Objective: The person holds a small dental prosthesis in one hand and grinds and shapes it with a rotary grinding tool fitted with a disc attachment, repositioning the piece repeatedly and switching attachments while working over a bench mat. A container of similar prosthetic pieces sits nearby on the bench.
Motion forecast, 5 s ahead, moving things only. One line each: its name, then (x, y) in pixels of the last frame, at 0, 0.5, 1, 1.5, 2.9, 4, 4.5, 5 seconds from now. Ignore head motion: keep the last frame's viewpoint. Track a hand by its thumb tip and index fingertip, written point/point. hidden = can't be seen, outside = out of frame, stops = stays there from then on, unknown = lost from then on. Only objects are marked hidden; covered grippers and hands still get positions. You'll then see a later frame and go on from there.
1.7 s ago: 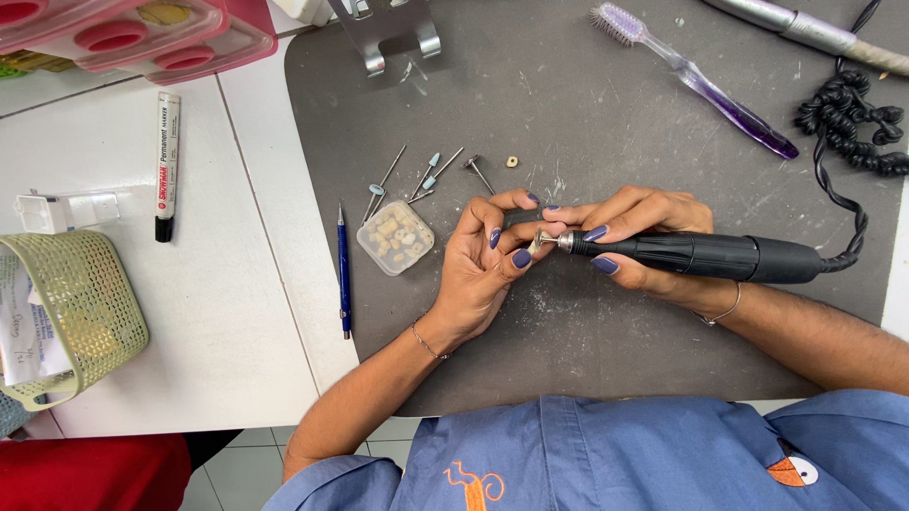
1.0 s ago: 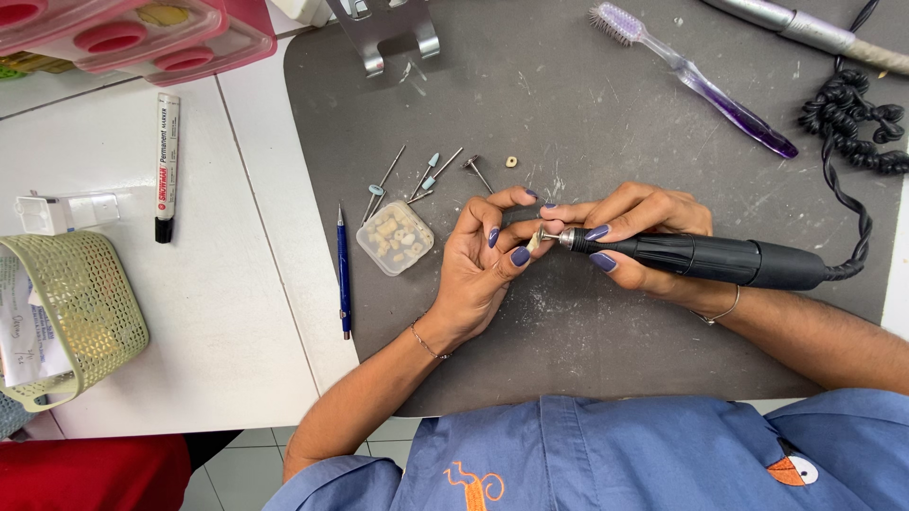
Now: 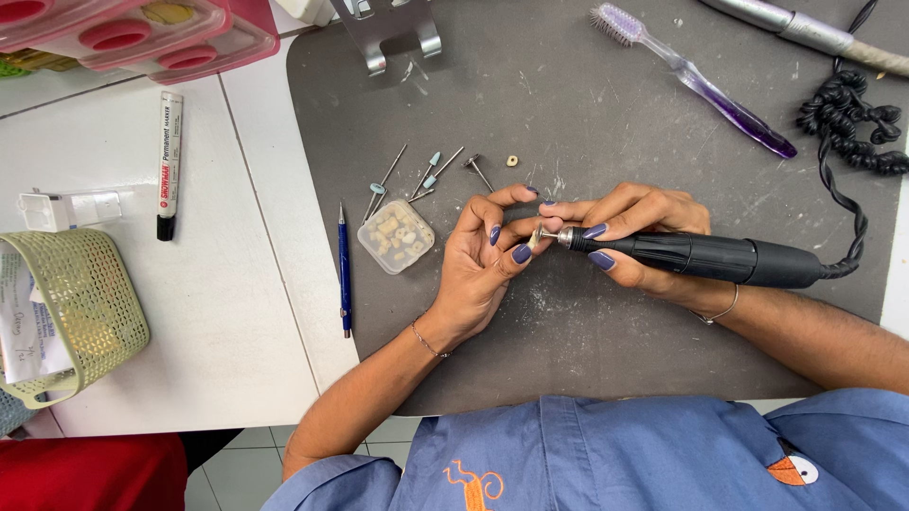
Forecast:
black rotary grinding handpiece: (690, 255) (689, 256) (687, 256) (690, 255) (702, 238) (691, 211) (685, 212) (684, 215)
left hand: (524, 249)/(501, 234) (523, 251)/(499, 236) (522, 251)/(500, 235) (522, 250)/(501, 234) (510, 236)/(504, 212) (517, 249)/(516, 235) (521, 249)/(522, 233) (523, 253)/(527, 238)
right hand: (594, 256)/(600, 234) (594, 260)/(599, 235) (593, 258)/(597, 235) (595, 253)/(602, 231) (619, 235)/(628, 205) (620, 234)/(610, 228) (611, 242)/(604, 233) (608, 247)/(600, 236)

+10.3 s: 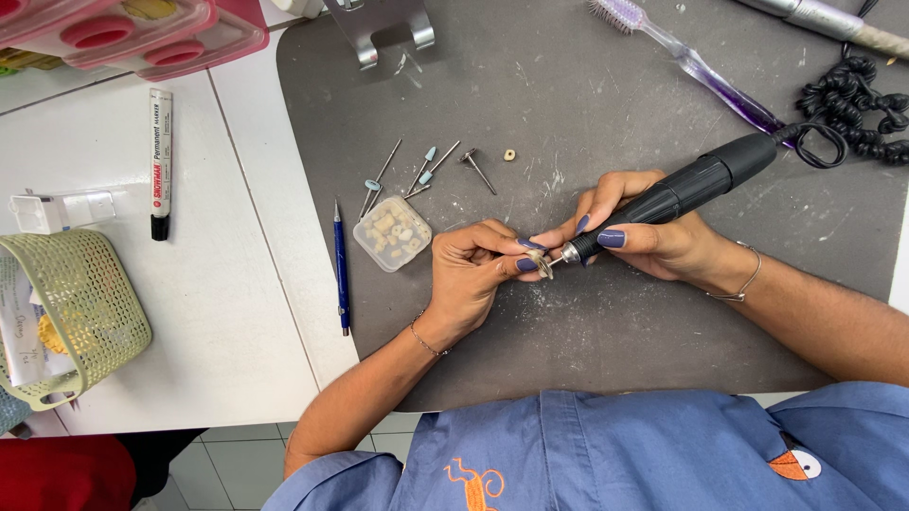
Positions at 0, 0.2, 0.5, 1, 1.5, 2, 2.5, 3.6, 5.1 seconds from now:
black rotary grinding handpiece: (672, 196) (672, 195) (677, 191) (678, 189) (680, 189) (689, 177) (691, 173) (690, 177) (696, 61)
small ivory dental prosthesis: (538, 260) (538, 258) (540, 255) (540, 252) (538, 254) (527, 241) (516, 242) (537, 233) (534, 76)
left hand: (524, 259)/(522, 249) (523, 258)/(523, 248) (524, 255)/(521, 245) (522, 251)/(517, 241) (521, 251)/(518, 242) (514, 239)/(522, 218) (507, 250)/(523, 225) (520, 228)/(519, 212) (512, 88)/(513, 60)
right hand: (607, 235)/(596, 229) (608, 234)/(597, 229) (618, 226)/(603, 219) (618, 222)/(605, 220) (615, 227)/(607, 227) (630, 203)/(617, 205) (636, 197)/(623, 196) (630, 198)/(617, 199) (621, 34)/(610, 23)

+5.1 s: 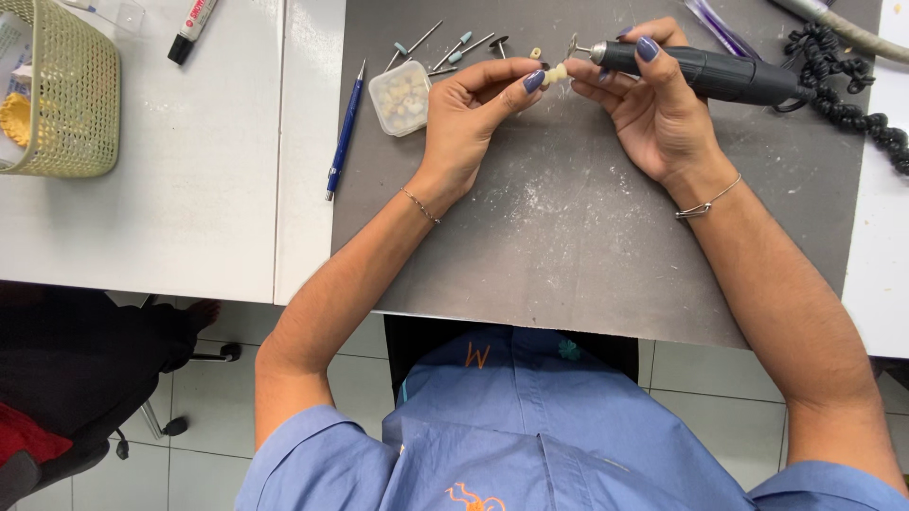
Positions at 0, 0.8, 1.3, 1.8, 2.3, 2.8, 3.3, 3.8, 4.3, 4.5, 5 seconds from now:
black rotary grinding handpiece: (693, 72) (849, 32) (798, 60) (757, 83) (723, 101) (722, 111) (730, 112) (739, 104) stops
small ivory dental prosthesis: (554, 74) (553, 92) (567, 105) (559, 91) (554, 98) (570, 122) (571, 128) (566, 117) (579, 129) (581, 131) (586, 140)
left hand: (533, 78)/(539, 58) (528, 96)/(535, 76) (541, 105)/(552, 88) (538, 104)/(545, 81) (528, 107)/(537, 86) (538, 132)/(547, 112) (540, 136)/(549, 114) (537, 126)/(544, 107) (547, 137)/(558, 116) (549, 141)/(559, 121) (554, 144)/(564, 127)
right hand: (637, 32)/(628, 32) outside unknown

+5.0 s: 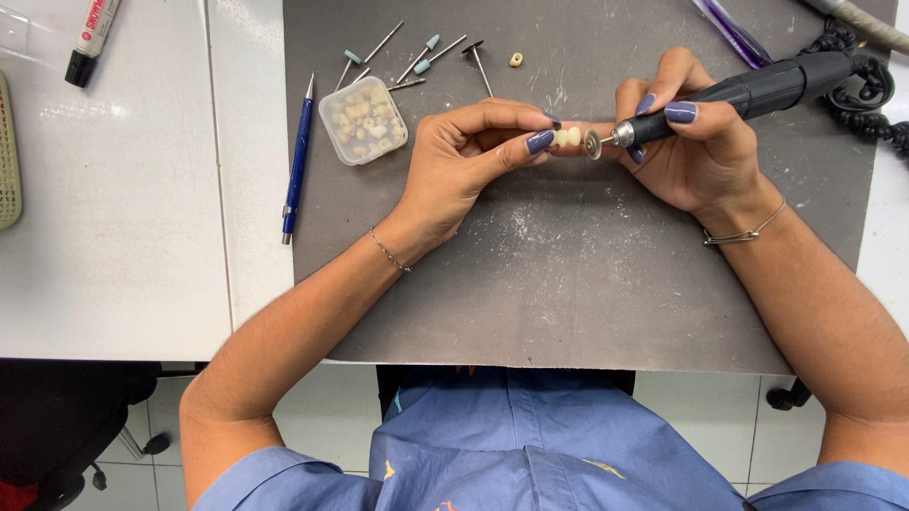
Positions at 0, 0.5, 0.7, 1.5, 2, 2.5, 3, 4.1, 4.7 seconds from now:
small ivory dental prosthesis: (568, 138) (569, 148) (571, 152) stops
left hand: (533, 144)/(543, 124) (536, 159)/(541, 142) (536, 162)/(542, 146) stops
right hand: (676, 109)/(672, 124) (673, 117)/(665, 127) (672, 121)/(663, 132) (659, 124)/(655, 130) (673, 115)/(663, 123) (668, 123)/(665, 130) (665, 126)/(659, 125) (657, 126)/(653, 128) (657, 128)/(655, 132)

